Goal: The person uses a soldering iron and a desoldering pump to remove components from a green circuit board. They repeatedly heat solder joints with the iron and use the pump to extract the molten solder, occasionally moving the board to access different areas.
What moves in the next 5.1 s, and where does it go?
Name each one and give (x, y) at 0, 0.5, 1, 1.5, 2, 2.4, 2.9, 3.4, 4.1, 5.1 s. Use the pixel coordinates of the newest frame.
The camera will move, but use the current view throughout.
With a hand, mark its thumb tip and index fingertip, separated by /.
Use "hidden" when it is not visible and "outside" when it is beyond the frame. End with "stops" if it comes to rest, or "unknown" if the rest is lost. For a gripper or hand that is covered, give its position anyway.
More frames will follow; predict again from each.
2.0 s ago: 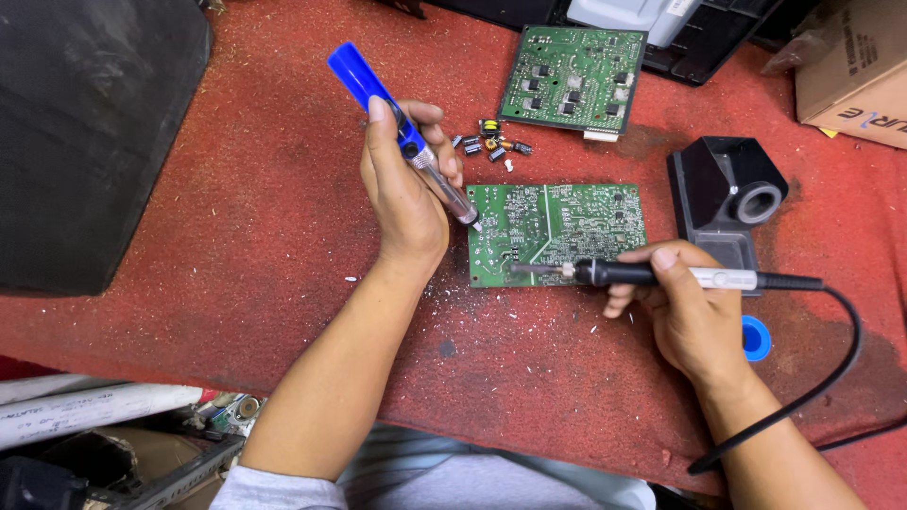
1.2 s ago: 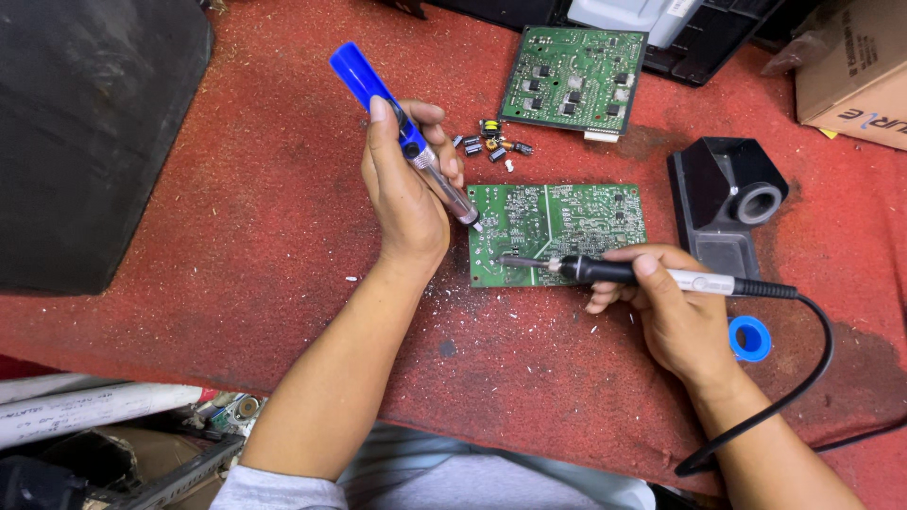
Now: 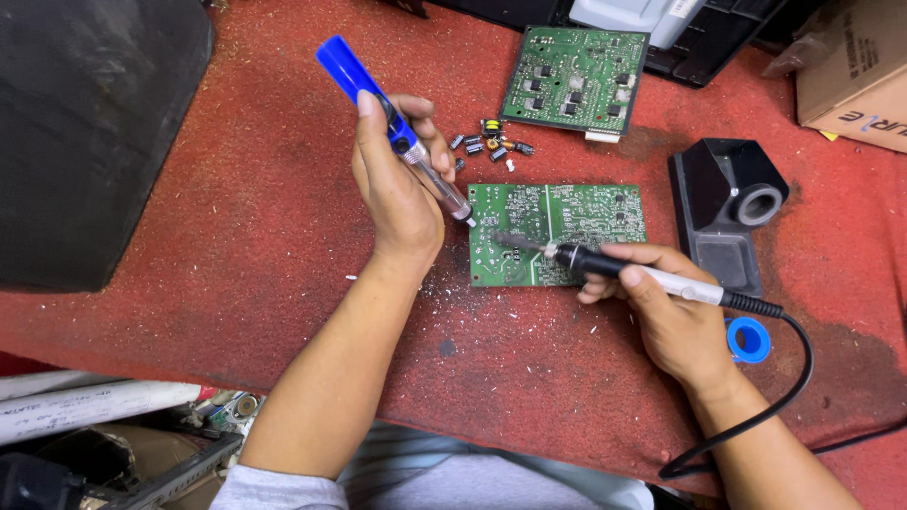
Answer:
blue and silver desoldering pump: (398, 135) (395, 133) (394, 132) (412, 140) (434, 146) (441, 149) (441, 148) (442, 148) (444, 149) (448, 152)
corded soldering iron: (635, 272) (623, 280) (655, 276) (664, 270) (653, 274) (654, 277) (648, 297) (645, 308) (641, 314) (642, 317)
left hand: (364, 101)/(424, 109) (357, 103)/(418, 110) (356, 104)/(418, 108) (374, 105)/(437, 118) (406, 106)/(463, 127) (415, 108)/(472, 131) (415, 108)/(472, 131) (416, 109)/(473, 132) (419, 110)/(477, 133) (423, 113)/(482, 138)
right hand: (623, 268)/(605, 243) (613, 276)/(593, 258) (650, 261)/(623, 260) (657, 245)/(635, 259) (641, 253)/(621, 262) (639, 257)/(621, 268) (627, 280)/(621, 284) (621, 296)/(615, 293) (619, 307)/(616, 301) (620, 311)/(617, 305)

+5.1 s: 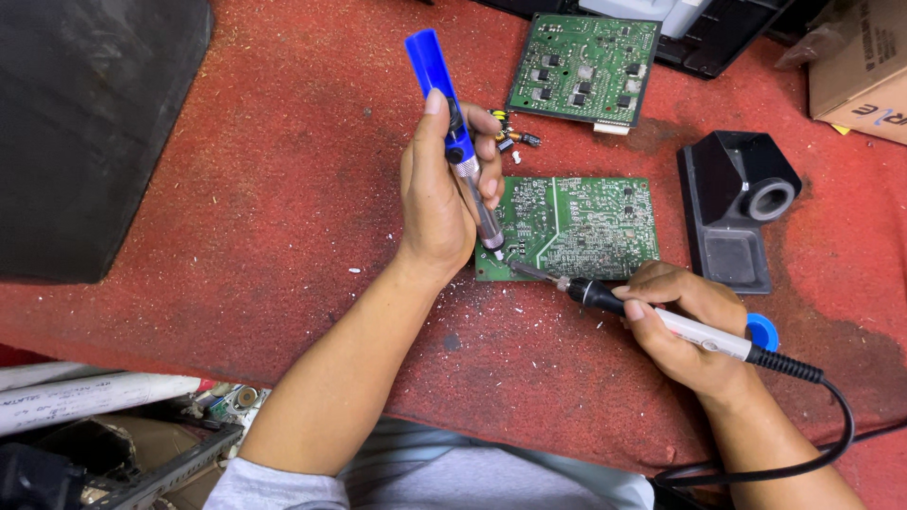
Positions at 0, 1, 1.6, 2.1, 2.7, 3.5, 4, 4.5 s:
blue and silver desoldering pump: (456, 142) (537, 163) (390, 147) (390, 123) (427, 147) (444, 148) (461, 143) (455, 142)
corded soldering iron: (652, 313) (753, 250) (686, 278) (674, 281) (660, 289) stops
left hand: (431, 100)/(492, 128) (552, 185)/(564, 162) (334, 80)/(414, 172) (379, 85)/(332, 16) (404, 102)/(444, 75) (437, 122)/(465, 90) (458, 111)/(479, 71) (449, 111)/(471, 64)
right hand: (629, 307)/(626, 300) (762, 229)/(753, 246) (676, 262)/(662, 264) (659, 266)/(646, 266) (642, 272)/(632, 273) (639, 275)/(627, 277) (643, 271)/(631, 273) (643, 280)/(632, 276)

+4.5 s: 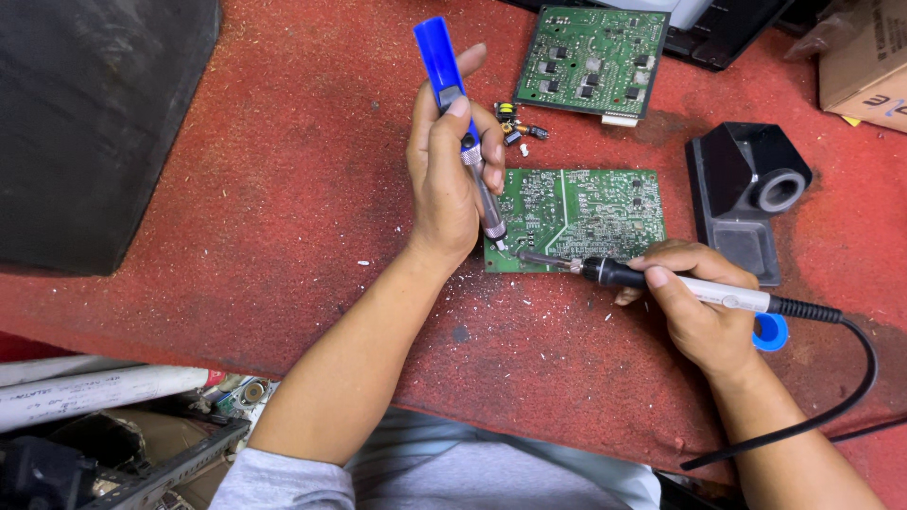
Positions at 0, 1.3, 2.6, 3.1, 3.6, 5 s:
blue and silver desoldering pump: (463, 132) (462, 134) (533, 128) (517, 130) (394, 129) (427, 123)
corded soldering iron: (669, 285) (657, 311) (737, 267) (770, 247) (709, 268) (715, 244)
left hand: (458, 100)/(479, 54) (455, 103)/(474, 61) (555, 164)/(554, 93) (538, 167)/(550, 150) (354, 70)/(399, 101) (376, 69)/(425, 52)
right hand: (651, 270)/(640, 267) (629, 300)/(619, 293) (716, 242)/(704, 246) (766, 217)/(748, 226) (690, 247)/(677, 251) (707, 223)/(686, 223)

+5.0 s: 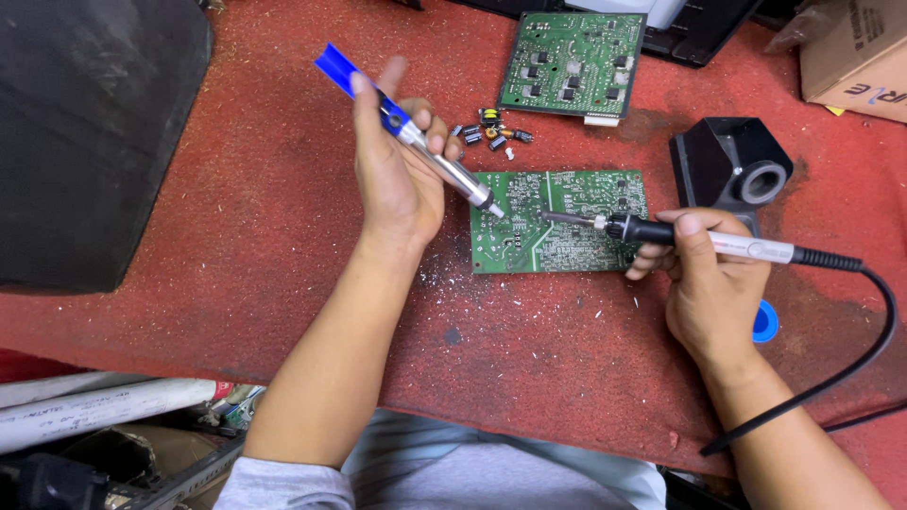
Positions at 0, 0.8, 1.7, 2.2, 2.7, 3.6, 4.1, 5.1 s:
blue and silver desoldering pump: (408, 132) (435, 124) (439, 124) (441, 124) (441, 124) (443, 125) (452, 129) (399, 124)
corded soldering iron: (694, 238) (667, 247) (665, 252) (670, 248) (670, 247) (655, 270) (650, 279) (735, 220)
left hand: (356, 83)/(404, 64) (401, 97)/(454, 84) (408, 98)/(461, 86) (413, 99)/(463, 89) (413, 97)/(463, 87) (416, 101)/(464, 89) (422, 107)/(474, 92) (295, 93)/(409, 142)
right hand: (685, 218)/(667, 218) (646, 235)/(638, 227) (646, 235)/(637, 234) (651, 228)/(643, 236) (652, 228)/(644, 234) (631, 255)/(633, 244) (617, 270)/(626, 256) (723, 194)/(710, 198)

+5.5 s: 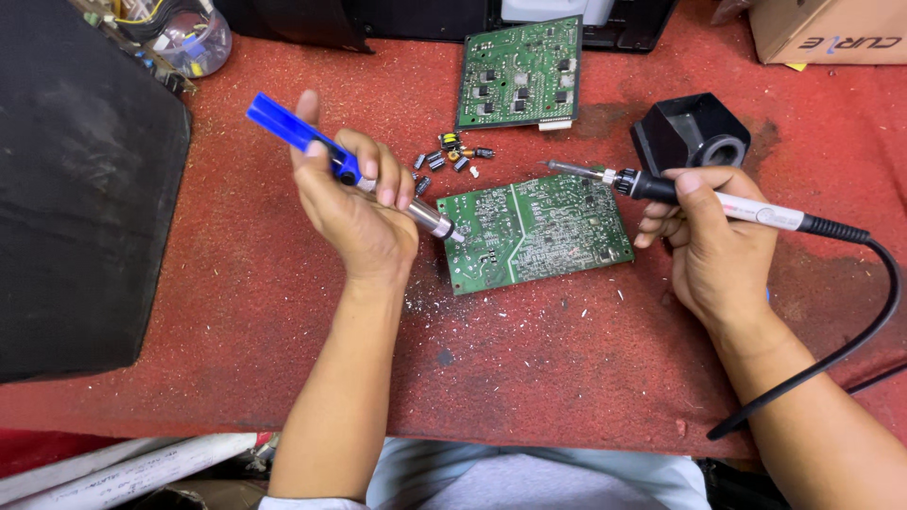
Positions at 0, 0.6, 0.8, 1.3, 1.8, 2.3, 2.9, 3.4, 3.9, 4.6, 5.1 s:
blue and silver desoldering pump: (354, 170) (406, 150) (412, 150) (456, 145) (460, 141) (424, 145) (409, 148) (401, 150) (403, 152) (407, 154) (415, 157)
corded soldering iron: (700, 200) (646, 221) (642, 223) (654, 213) (661, 211) (634, 226) (631, 227) (634, 229) (634, 234) (626, 258) (624, 264)
left hand: (318, 144)/(310, 98) (373, 131)/(383, 94) (383, 134)/(394, 99) (496, 147)/(463, 96) (490, 146)/(472, 93) (438, 134)/(428, 94) (417, 133)/(407, 98) (406, 136)/(397, 101) (409, 138)/(399, 102) (411, 139)/(401, 103) (423, 145)/(412, 107)
right hand: (684, 176)/(675, 179) (622, 207)/(614, 203) (616, 209)/(610, 206) (630, 198)/(624, 191) (639, 196)/(633, 196) (611, 214)/(605, 211) (608, 218)/(601, 214) (610, 218)/(604, 220) (604, 224)/(603, 228) (596, 243)/(597, 243) (594, 252)/(596, 249)

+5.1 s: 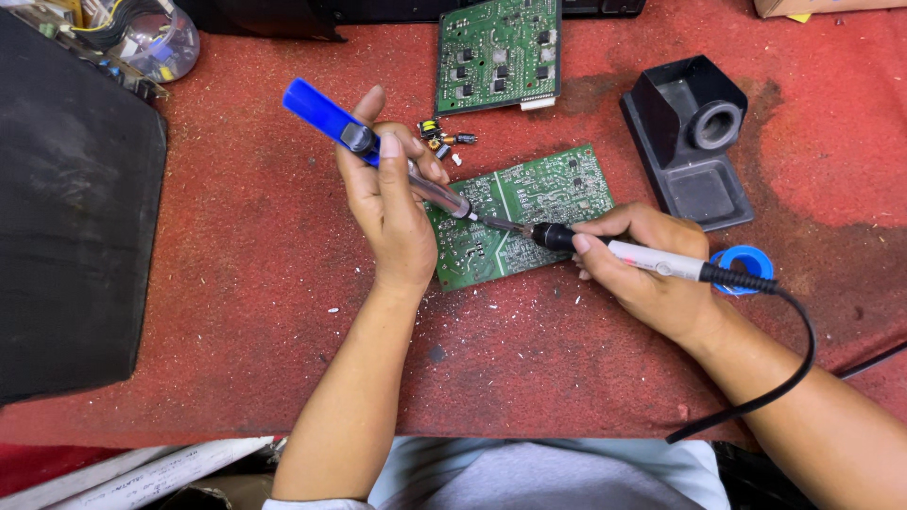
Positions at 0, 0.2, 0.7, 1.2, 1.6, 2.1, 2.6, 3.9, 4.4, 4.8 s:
blue and silver desoldering pump: (381, 153) (390, 154) (413, 145) (253, 176) (258, 170) (291, 164) (346, 159) (372, 160) stops
corded soldering iron: (614, 251) (648, 224) (706, 177) (671, 191) (636, 212) (629, 218) (631, 219) (630, 215) (630, 216) (623, 235)
left hand: (387, 141)/(374, 99) (400, 146)/(387, 98) (453, 157)/(441, 114) (175, 156)/(227, 111) (205, 147)/(182, 95) (237, 144)/(248, 95) (300, 146)/(326, 103) (345, 147)/(357, 108) stops
right hand: (581, 239)/(583, 235) (610, 207)/(616, 218) (675, 152)/(673, 159) (640, 171)/(637, 178) (602, 202)/(601, 202) (594, 209)/(594, 212) (598, 207)/(597, 213) (599, 202)/(594, 205) (596, 204)/(594, 212) (587, 223)/(588, 223)

